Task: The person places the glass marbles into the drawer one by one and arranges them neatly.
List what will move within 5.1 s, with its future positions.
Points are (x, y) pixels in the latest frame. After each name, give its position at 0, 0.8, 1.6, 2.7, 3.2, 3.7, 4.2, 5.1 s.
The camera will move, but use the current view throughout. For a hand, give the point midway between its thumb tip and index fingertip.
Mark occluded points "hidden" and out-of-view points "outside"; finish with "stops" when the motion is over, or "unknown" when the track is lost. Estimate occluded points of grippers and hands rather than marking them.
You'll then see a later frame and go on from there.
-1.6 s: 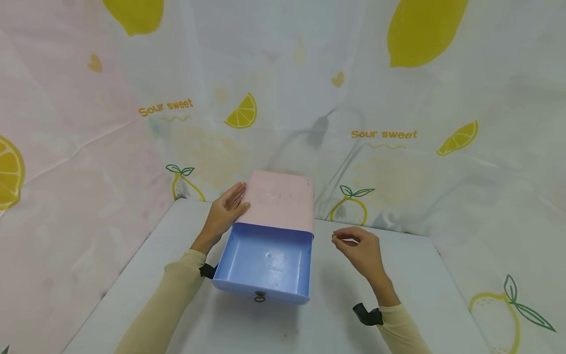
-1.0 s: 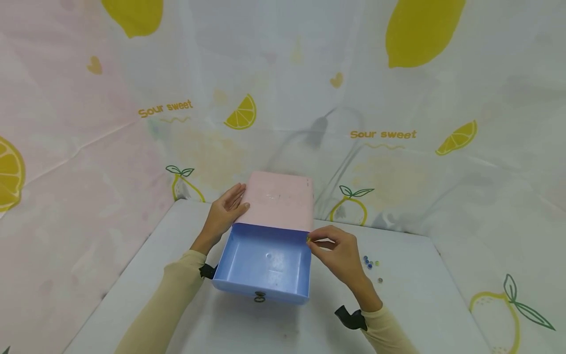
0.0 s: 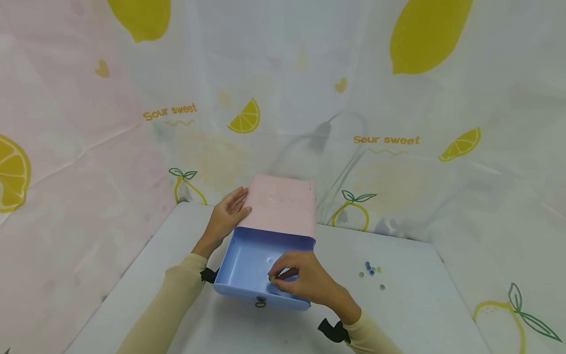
blue glass marble: (367, 264) (367, 264) (367, 264) (367, 264) (367, 264) (362, 267) (356, 270) (356, 270)
right hand: (267, 282) (264, 297) (273, 280) (356, 244) (368, 259) (372, 264) (382, 273) (382, 271)

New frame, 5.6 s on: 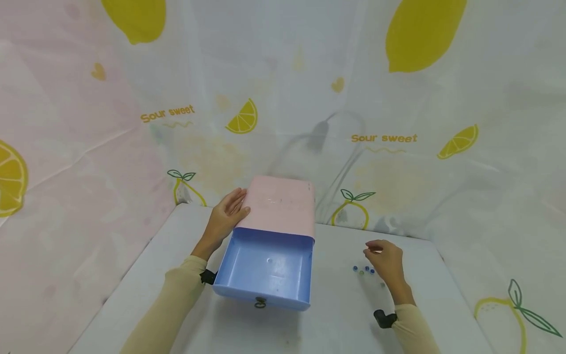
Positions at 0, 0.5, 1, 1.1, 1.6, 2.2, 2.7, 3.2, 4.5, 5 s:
pale yellow glass marble: (366, 248) (339, 242) (318, 243) (314, 246) (298, 255) (284, 265) (273, 283) hidden hidden hidden
right hand: (363, 249) (336, 243) (316, 246) (310, 249) (294, 259) (280, 269) (268, 291) (268, 300) (271, 285) (310, 261)

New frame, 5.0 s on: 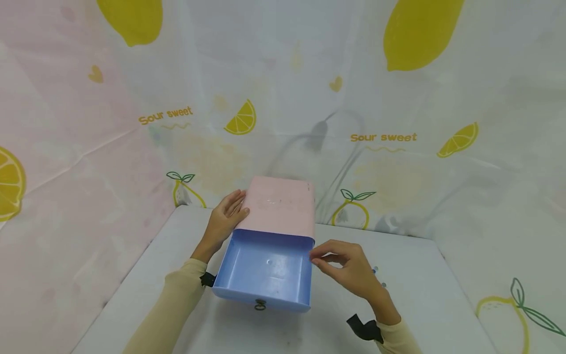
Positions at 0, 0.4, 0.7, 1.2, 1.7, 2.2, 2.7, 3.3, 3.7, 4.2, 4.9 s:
blue glass marble: (356, 269) (356, 269) (356, 269) (356, 269) (356, 268) (356, 268) (357, 268) (356, 267) (353, 258) (341, 246) (323, 242)
right hand: (309, 262) (337, 243) (347, 238) (346, 253) (348, 264) (350, 269) (352, 270) (353, 270) (349, 261) (337, 247) (320, 243)

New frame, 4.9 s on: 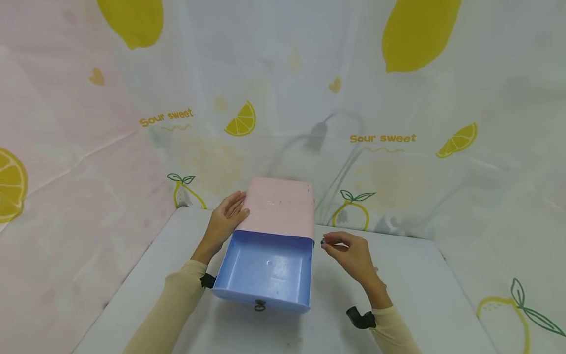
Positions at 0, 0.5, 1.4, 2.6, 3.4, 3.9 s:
blue glass marble: (323, 242) (315, 243) (290, 257) (272, 293) hidden hidden
right hand: (320, 243) (311, 246) (288, 261) (268, 300) stops

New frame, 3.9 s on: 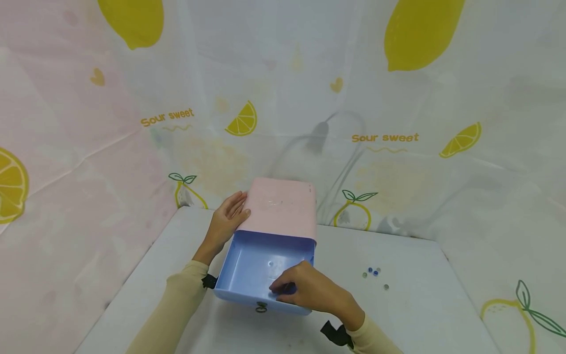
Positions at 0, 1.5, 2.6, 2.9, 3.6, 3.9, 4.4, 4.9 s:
gray-green glass marble: (386, 287) hidden hidden hidden hidden hidden (382, 282) (380, 277)
right hand: (268, 299) (350, 260) (380, 283) (380, 284) (379, 285) (380, 287) (380, 287) (378, 281)

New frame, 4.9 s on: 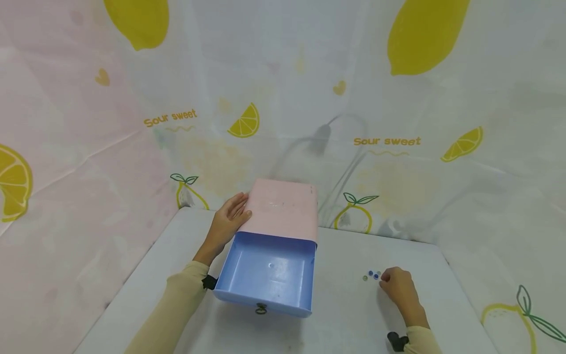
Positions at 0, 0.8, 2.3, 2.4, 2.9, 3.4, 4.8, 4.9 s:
gray-green glass marble: (381, 280) (354, 258) (293, 263) (289, 267) (279, 285) hidden hidden hidden
right hand: (379, 284) (350, 260) (288, 266) (285, 270) (273, 290) (267, 305) (272, 295) (277, 289)

